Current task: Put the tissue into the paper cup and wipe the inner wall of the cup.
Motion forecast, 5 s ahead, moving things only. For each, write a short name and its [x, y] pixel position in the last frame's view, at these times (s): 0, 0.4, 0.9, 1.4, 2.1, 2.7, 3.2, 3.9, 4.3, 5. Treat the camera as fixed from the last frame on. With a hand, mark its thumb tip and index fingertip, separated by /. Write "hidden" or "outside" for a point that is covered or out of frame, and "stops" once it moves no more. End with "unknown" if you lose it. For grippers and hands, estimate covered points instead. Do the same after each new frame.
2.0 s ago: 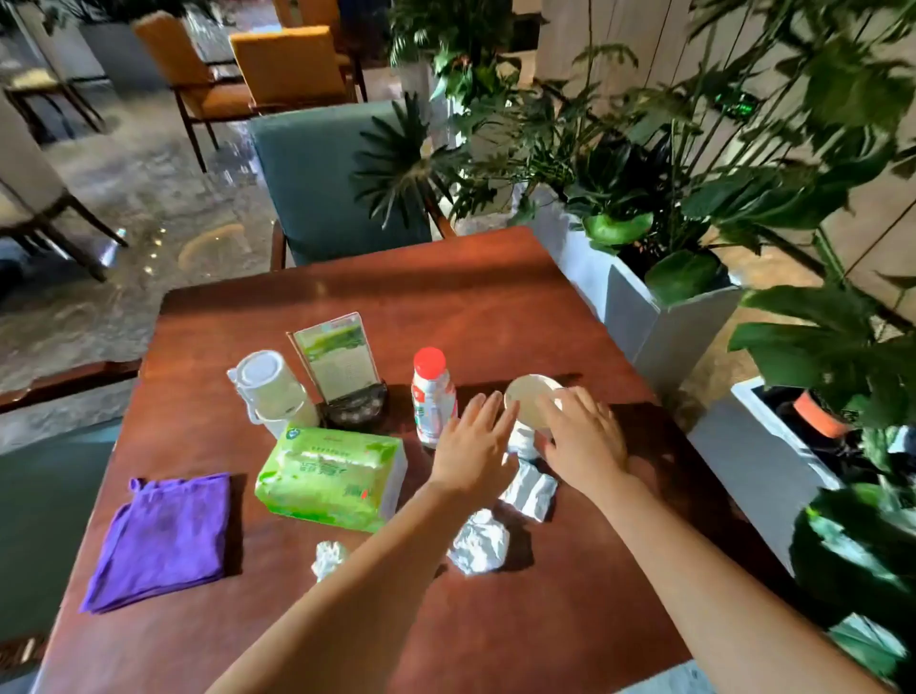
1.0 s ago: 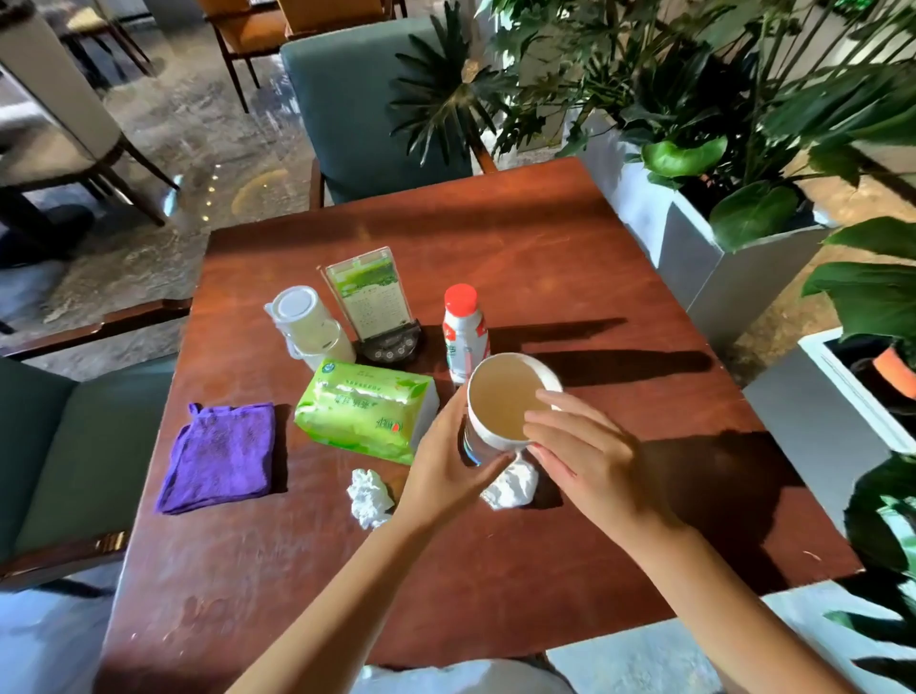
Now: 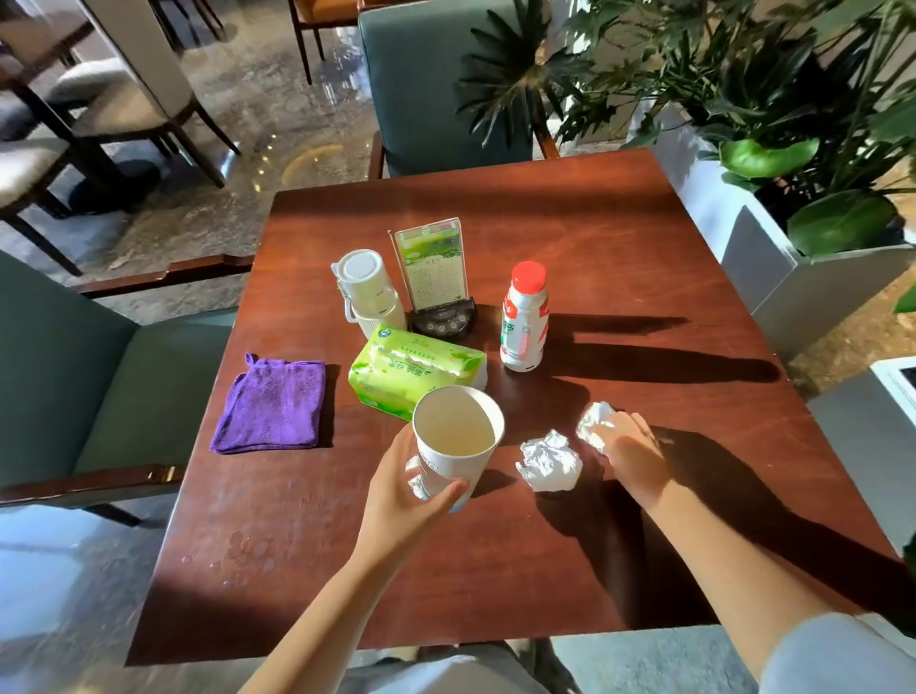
white paper cup: [457, 441] [466, 441] [446, 436] [434, 460] [435, 457] [412, 458] [343, 481] [357, 469] [375, 451] [406, 442]
crumpled white tissue: [594, 425] [516, 396] [470, 423] [418, 452] [416, 448] hidden hidden hidden hidden hidden
crumpled white tissue: [548, 462] [548, 462] [548, 462] [537, 458] [479, 416] hidden hidden hidden hidden hidden
crumpled white tissue: [417, 478] hidden hidden hidden hidden hidden [418, 466] [414, 426] [373, 437] [411, 438]
left hand: [463, 484]/[434, 416] [469, 486]/[438, 414] [452, 478]/[424, 417] [436, 496]/[407, 429] [434, 491]/[406, 426] [397, 492]/[383, 438] [341, 521]/[288, 462] [353, 509]/[308, 448] [372, 492]/[333, 431] [401, 482]/[359, 418]
right hand: [611, 452]/[603, 447] [549, 415]/[529, 388] [437, 466]/[441, 456] [532, 460]/[539, 432] [477, 431]/[476, 424] [364, 492]/[391, 491] [429, 505]/[403, 459] [389, 442]/[396, 414] [343, 475]/[345, 440] [436, 436]/[439, 440]

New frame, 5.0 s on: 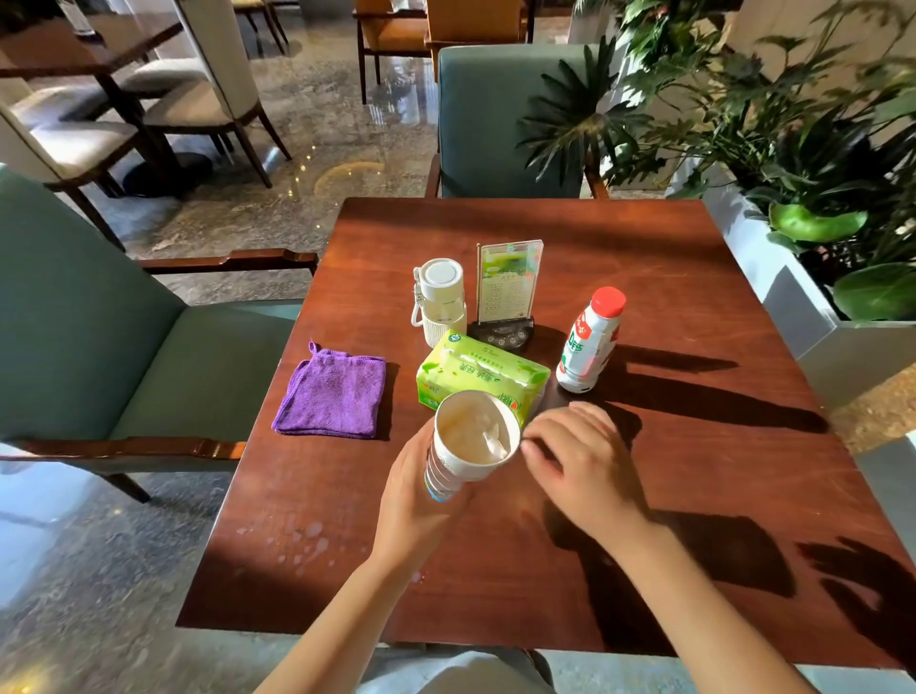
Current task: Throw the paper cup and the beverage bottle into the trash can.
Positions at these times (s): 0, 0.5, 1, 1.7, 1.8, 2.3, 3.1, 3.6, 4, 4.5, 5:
white paper cup: [469, 444] [484, 414] [473, 423] [247, 416] [168, 440] [40, 483] [165, 525] [262, 549] [287, 558] [277, 561] [277, 561]
crumpled white tissue: [490, 436] [508, 404] [502, 411] [236, 416] [144, 442] outside [146, 513] hidden hidden hidden hidden
red-capped beverage bottle: [590, 341] [589, 345] [598, 340] [320, 401] [223, 431] [60, 473] [187, 531] [272, 574] [294, 576] [272, 591] [272, 591]
left hand: [483, 476]/[455, 409] [508, 450]/[482, 386] [502, 458]/[470, 393] [216, 477]/[166, 414] [141, 497]/[83, 436] [10, 525]/outside [132, 546]/[119, 508] [239, 555]/[237, 532] [265, 579]/[261, 545] [192, 548]/[197, 540] [31, 482]/[48, 461]
right hand: [530, 434]/[530, 439] [604, 327]/[598, 278] [609, 328]/[603, 288] [287, 395]/[259, 343] [198, 417]/[166, 366] [22, 461]/outside [162, 531]/[166, 510] [257, 572]/[260, 556] [282, 567]/[289, 554] [216, 546]/[228, 531] [43, 514]/[42, 498]

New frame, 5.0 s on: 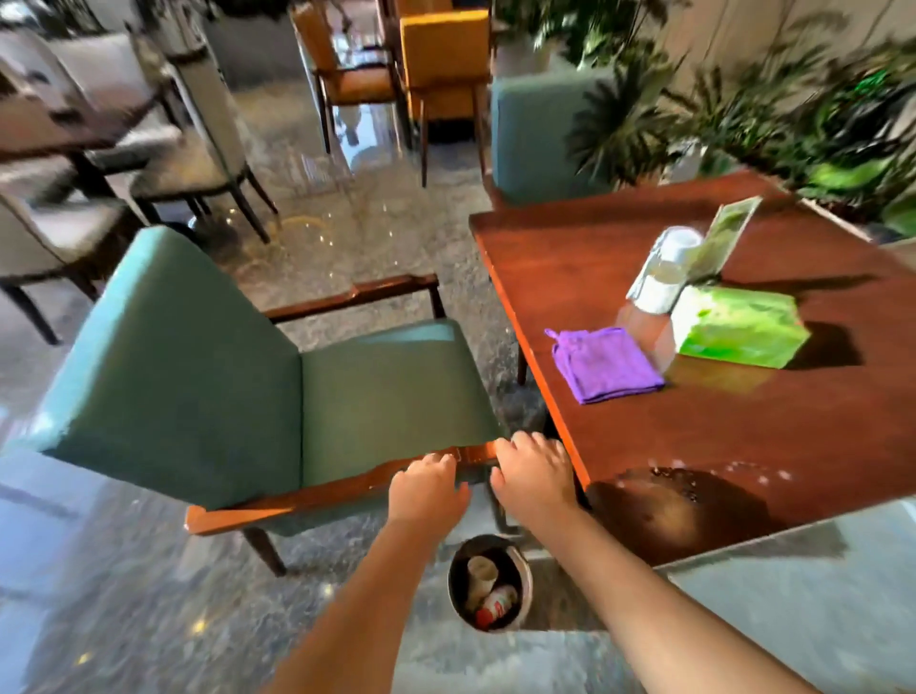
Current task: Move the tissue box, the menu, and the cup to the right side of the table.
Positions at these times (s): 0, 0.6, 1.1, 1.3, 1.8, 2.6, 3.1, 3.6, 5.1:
green tissue pack: [739, 326] [739, 326] [739, 326] [739, 326] [739, 326] [758, 313] [887, 292] outside [905, 270]
left hand: [464, 476]/[449, 461] [623, 396]/[604, 383] [743, 363]/[713, 360] [744, 388]/[728, 366] [784, 371]/[744, 359] [843, 367]/[777, 375] [853, 367]/[796, 354] [855, 367]/[798, 353] [851, 372]/[791, 357]
right hand: [502, 497]/[507, 479] [661, 405]/[660, 387] [808, 346]/[804, 319] [827, 343]/[825, 316] [792, 305]/[774, 275] [790, 331]/[764, 285] [914, 305]/[909, 264] outside [752, 221]/[738, 204]

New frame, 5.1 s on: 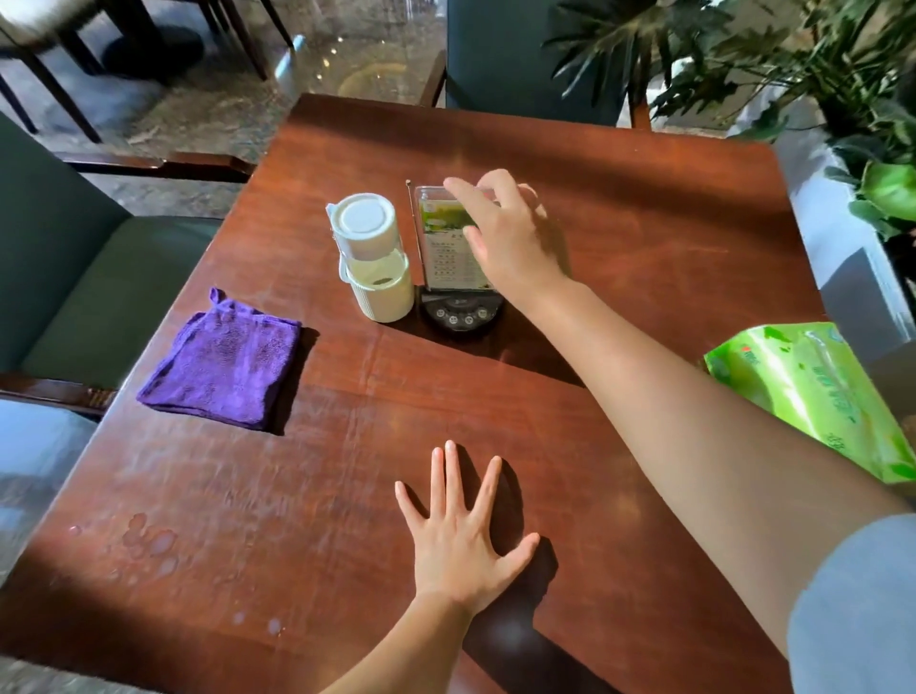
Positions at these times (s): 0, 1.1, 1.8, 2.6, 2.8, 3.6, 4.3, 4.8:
acrylic menu stand: [455, 255] [692, 260] [700, 285] stops
white lidded tumbler with strap: [372, 258] [372, 258] [372, 258] [368, 259] [368, 258] [578, 305] [725, 389] [709, 398]
right hand: [480, 223]/[458, 183] [777, 209]/[762, 193] [696, 270]/[731, 207] [357, 263]/[332, 205] [357, 249]/[336, 203] [590, 311]/[604, 261] [746, 391]/[762, 350] [724, 409]/[761, 348]

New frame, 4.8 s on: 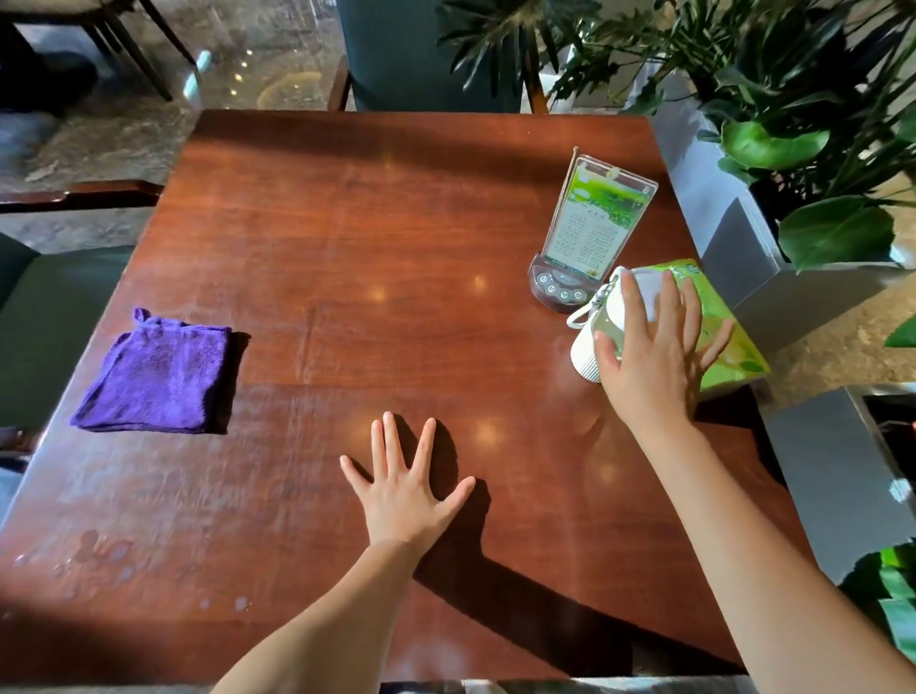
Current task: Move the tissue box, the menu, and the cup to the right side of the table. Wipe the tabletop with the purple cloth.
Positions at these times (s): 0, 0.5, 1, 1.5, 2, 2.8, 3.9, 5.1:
purple cloth: [156, 375] [156, 375] [156, 375] [165, 364] [172, 386] [330, 566] [236, 584] outside
left hand: [470, 473]/[427, 417] [328, 461]/[324, 454] [124, 413]/[126, 395] [157, 402]/[169, 355] [155, 410]/[175, 393] [279, 606]/[314, 586] [102, 464]/[148, 411] [93, 465]/[143, 411]
right hand: [600, 339]/[618, 283] [376, 417]/[365, 391] [169, 384]/[168, 364] [178, 390]/[176, 351] [194, 395]/[199, 396] [332, 636]/[345, 612] [196, 543]/[255, 512] outside/[4, 599]

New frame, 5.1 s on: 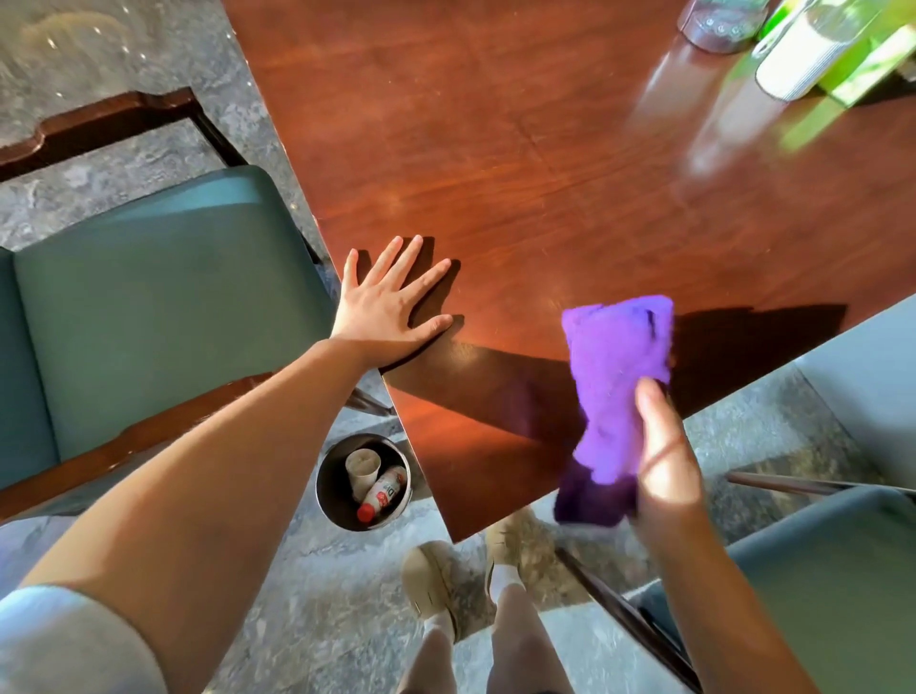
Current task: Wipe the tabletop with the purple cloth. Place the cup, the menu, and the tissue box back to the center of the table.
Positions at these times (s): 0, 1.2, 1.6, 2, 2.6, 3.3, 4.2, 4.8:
purple cloth: [615, 401] [491, 385] [490, 400] [442, 278] [392, 129] [339, 125] stops
left hand: [448, 311]/[446, 255] [501, 453]/[495, 407] [475, 427]/[484, 402] [428, 303]/[435, 267] [378, 142]/[383, 112] [327, 125]/[329, 107] [467, 77]/[449, 86] [721, 90]/[706, 95]
right hand: [612, 372]/[586, 363] [539, 415]/[520, 387] [532, 415]/[520, 405] [490, 281]/[473, 275] [439, 128]/[431, 120] [371, 114]/[346, 98] [519, 45]/[509, 38] [827, 19]/[813, 18]

